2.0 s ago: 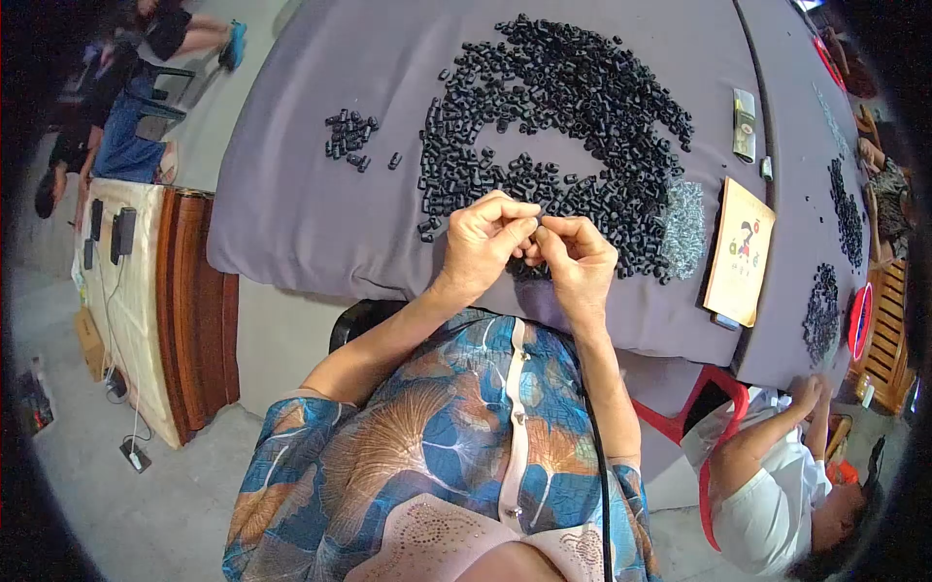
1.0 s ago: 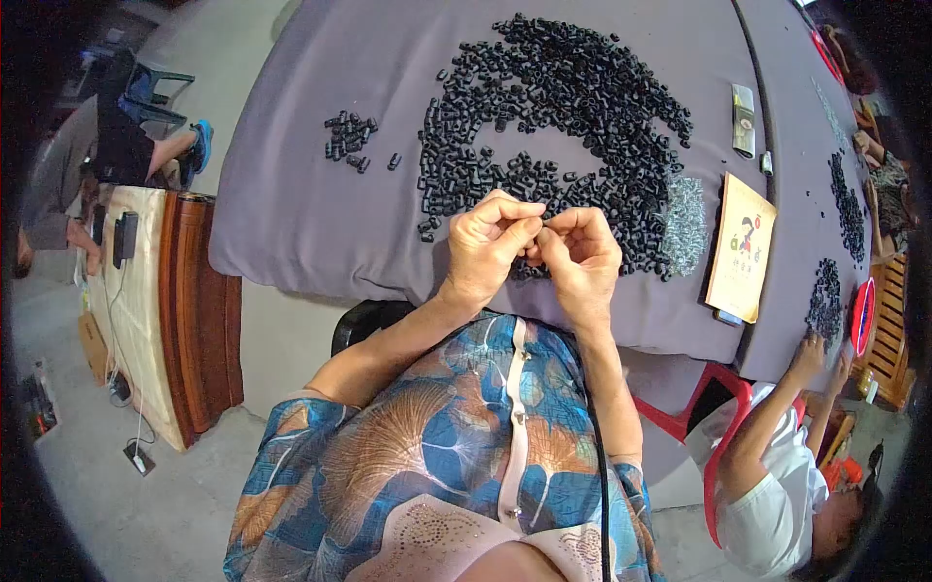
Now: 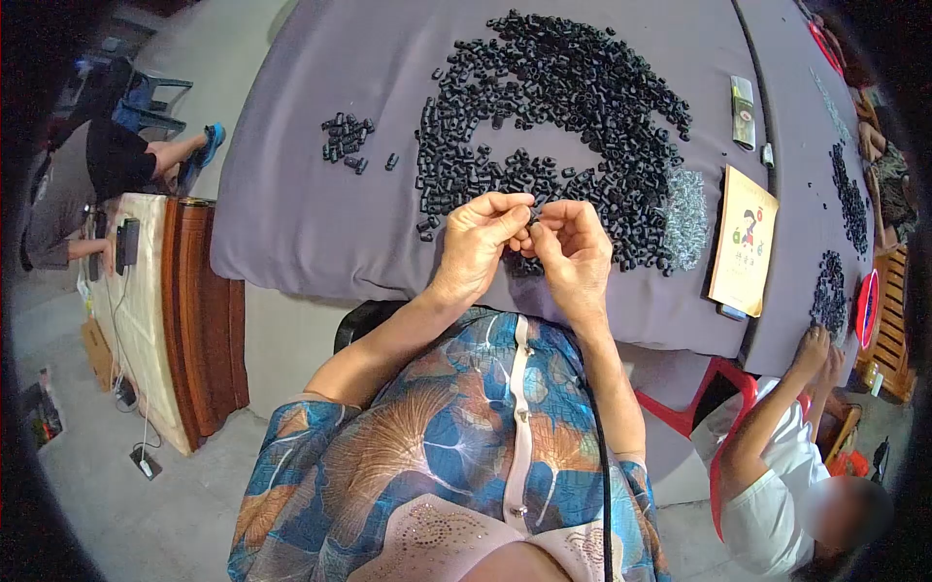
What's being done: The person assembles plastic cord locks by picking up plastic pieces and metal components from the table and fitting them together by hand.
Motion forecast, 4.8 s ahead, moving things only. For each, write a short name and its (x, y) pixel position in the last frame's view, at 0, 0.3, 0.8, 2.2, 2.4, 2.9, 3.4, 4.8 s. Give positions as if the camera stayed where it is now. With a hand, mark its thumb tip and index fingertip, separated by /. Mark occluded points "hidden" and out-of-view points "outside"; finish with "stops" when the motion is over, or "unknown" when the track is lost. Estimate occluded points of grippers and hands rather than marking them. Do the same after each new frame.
black plastic cord lock body: (532, 211) (532, 211) (530, 213) (534, 220) (540, 222) (546, 229) (545, 233) (552, 239)
black plastic cord lock plunger: (537, 215) (538, 215) (538, 216) (556, 219) (547, 225) (551, 229) (550, 237) (556, 241)
left hand: (521, 209)/(528, 199) (523, 212)/(531, 202) (519, 213)/(526, 203) (524, 216)/(532, 206) (526, 218)/(536, 208) (535, 229)/(541, 219) (535, 234)/(541, 219) (542, 237)/(549, 226)
right hand: (537, 224)/(544, 214) (539, 225)/(545, 215) (538, 225)/(545, 216) (559, 225)/(559, 206) (555, 231)/(549, 218) (560, 235)/(554, 225) (558, 245)/(554, 235) (559, 246)/(559, 235)

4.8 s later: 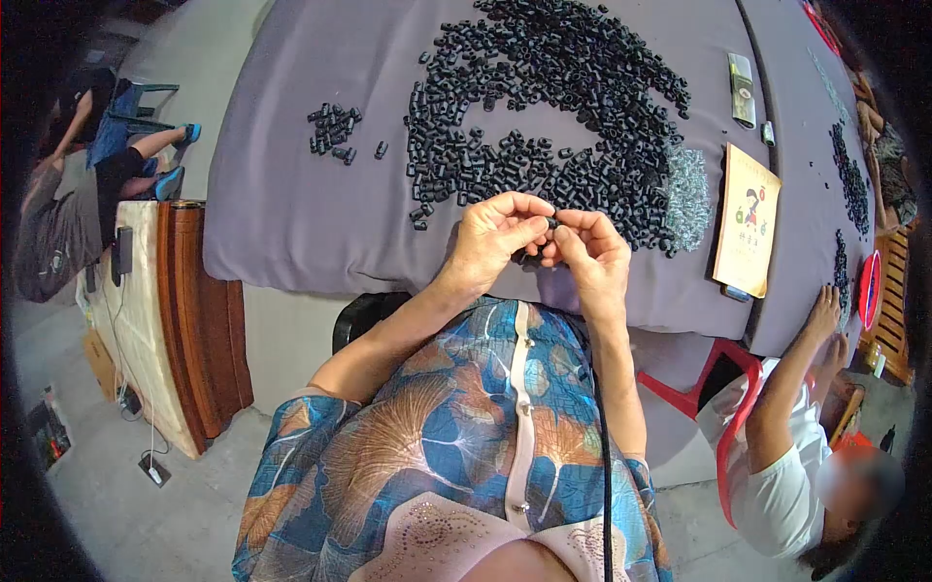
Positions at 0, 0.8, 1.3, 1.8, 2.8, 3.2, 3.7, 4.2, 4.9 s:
black plastic cord lock body: (550, 223) (548, 226) (547, 223) (545, 217) (533, 207) (496, 192) (486, 196) (487, 190) (522, 198)
black plastic cord lock plunger: (555, 224) (551, 227) (551, 225) (547, 220) (536, 215) (558, 153) hidden hidden hidden
black plastic cord lock plunger: hidden hidden hidden hidden hidden hidden (503, 98) (540, 141) (530, 201)
left hand: (540, 220)/(548, 209) (542, 226)/(548, 217) (541, 224)/(546, 213) (538, 218)/(543, 210) (522, 207)/(526, 201) (487, 194)/(492, 188) (474, 195)/(481, 187) (478, 189)/(485, 184) (511, 196)/(519, 187)
right hand: (559, 229)/(558, 218) (555, 231)/(555, 225) (556, 229)/(553, 223) (549, 228)/(547, 219) (542, 223)/(541, 214) (568, 173)/(561, 163) (513, 103)/(515, 95) (550, 141)/(550, 142) (538, 207)/(532, 193)

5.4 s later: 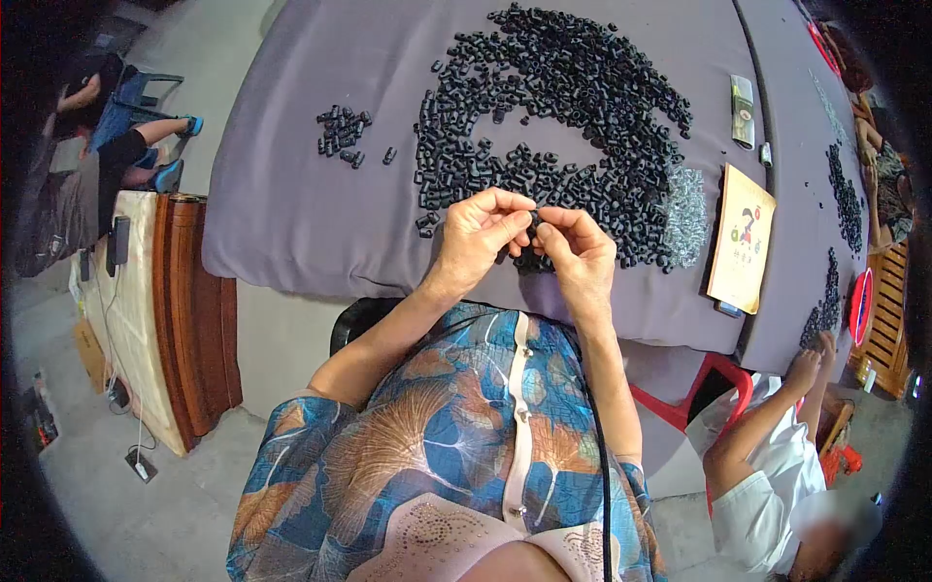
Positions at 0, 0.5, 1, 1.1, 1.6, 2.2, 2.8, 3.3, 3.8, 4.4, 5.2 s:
black plastic cord lock body: (533, 217) (538, 224) (539, 225) (538, 224) (534, 220) (532, 224) (534, 224) (536, 224) (539, 228) (540, 231) (539, 236)
black plastic cord lock plunger: (537, 220) (542, 226) (542, 226) (542, 225) (538, 224) (537, 229) (541, 228) (540, 230) (540, 235) stops
right hand: (543, 226)/(542, 213) (544, 232)/(542, 222) (546, 233)/(544, 226) (544, 230)/(542, 224) (540, 233)/(539, 223) (540, 241)/(542, 226) (546, 240)/(547, 229) (548, 242)/(548, 233) (540, 244)/(544, 234) (548, 244)/(550, 231) (546, 247)/(547, 239)

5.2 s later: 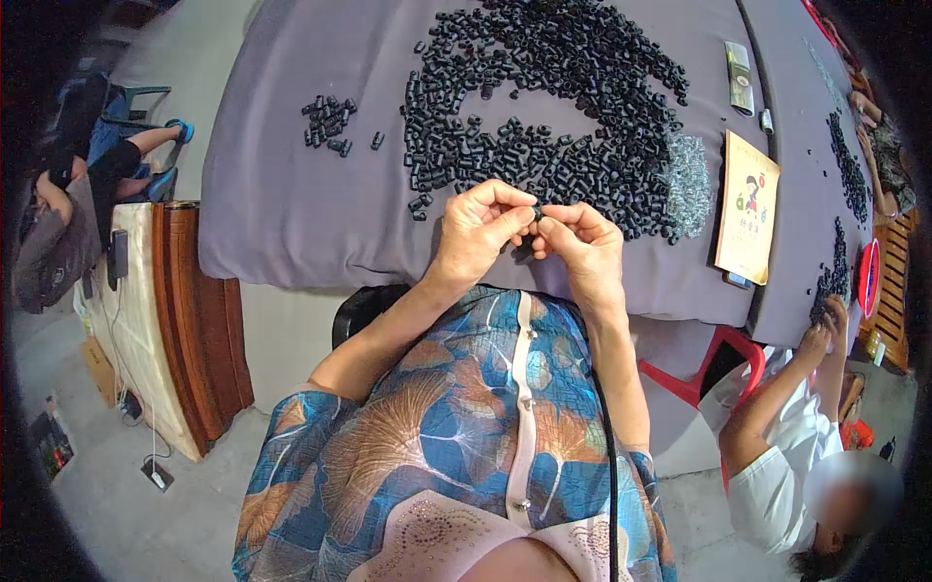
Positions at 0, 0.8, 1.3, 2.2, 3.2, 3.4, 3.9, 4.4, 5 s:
black plastic cord lock body: (536, 211) (537, 205) (537, 210) (529, 194) (533, 222) (539, 226) (546, 209) (536, 197) (498, 212)
black plastic cord lock plunger: (540, 214) (541, 208) (542, 213) (532, 190) (537, 226) (542, 229) (549, 213) (545, 202) (578, 183)
left hand: (529, 212)/(532, 201) (531, 205)/(534, 197) (529, 210)/(534, 198) (521, 199)/(525, 186) (525, 208)/(529, 181) (530, 213)/(535, 184) (531, 198)/(545, 187) (518, 191)/(531, 184) (485, 216)/(496, 205)
right hand: (544, 222)/(544, 213) (546, 215)/(542, 204) (546, 221)/(546, 212) (540, 200)/(543, 184) (522, 237)/(523, 207) (527, 237)/(528, 215) (536, 220)/(548, 206) (545, 211)/(549, 200) (592, 194)/(588, 184)

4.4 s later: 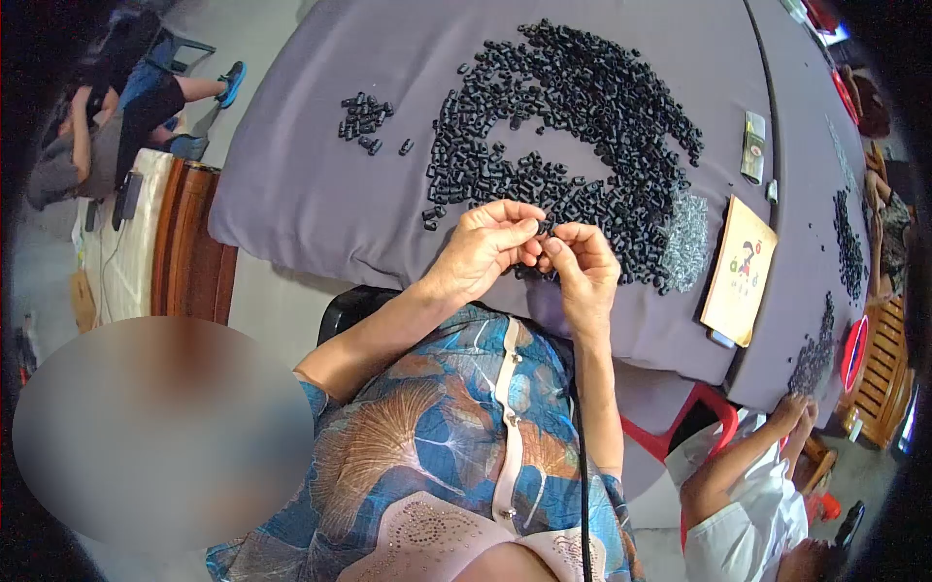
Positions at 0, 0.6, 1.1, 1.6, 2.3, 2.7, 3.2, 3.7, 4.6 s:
black plastic cord lock body: (543, 227) (506, 234) (498, 205) (497, 208) (496, 212) (521, 217) (525, 221) (523, 228) (535, 238)
black plastic cord lock plunger: (550, 233) (584, 222) (542, 162) hidden hidden hidden hidden hidden hidden
black plastic cord lock plunger: hidden hidden hidden (524, 126) (526, 187) (527, 223) (529, 224) (527, 232) (538, 242)
left hand: (528, 218)/(541, 214) (494, 235)/(505, 227) (488, 202)/(499, 197) (488, 209)/(499, 203) (487, 208)/(494, 201) (511, 213)/(515, 205) (515, 219)/(520, 210) (513, 223)/(518, 217) (527, 230)/(531, 226)
right hand: (549, 241)/(555, 231) (595, 234)/(593, 223) (551, 171)/(552, 164) (534, 130)/(535, 126) (532, 195)/(530, 190) (532, 228)/(528, 221) (535, 230)/(532, 222) (528, 238)/(530, 227) (544, 244)/(538, 240)

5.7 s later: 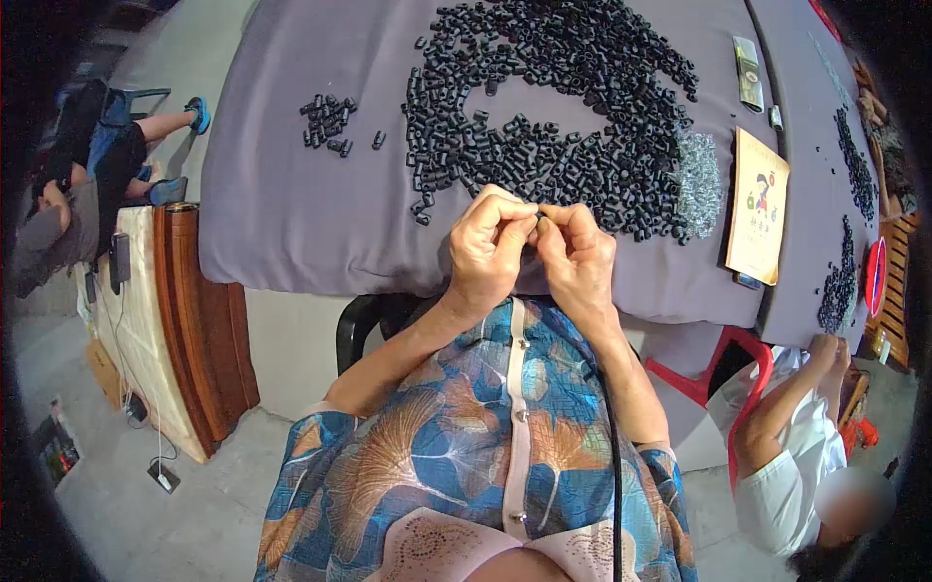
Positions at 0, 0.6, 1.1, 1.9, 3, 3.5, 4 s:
black plastic cord lock body: (537, 217) (530, 237) (537, 243) (481, 178) (365, 144) stops
black plastic cord lock plunger: (542, 217) (536, 238) (541, 245) hidden hidden hidden hidden
small metal spring: hidden hidden hidden (698, 194) (674, 192) (628, 212) (605, 226)
left hand: (528, 218)/(531, 213) (525, 230)/(528, 194) (525, 233)/(533, 209) (471, 177)/(476, 165) (369, 148)/(366, 140) (401, 202)/(393, 194) (460, 220)/(455, 205)
right hand: (542, 224)/(541, 218) (532, 252)/(531, 225) (526, 262)/(527, 230) (697, 204)/(703, 193) (677, 199)/(682, 199) (634, 217)/(641, 217) (607, 233)/(612, 231)

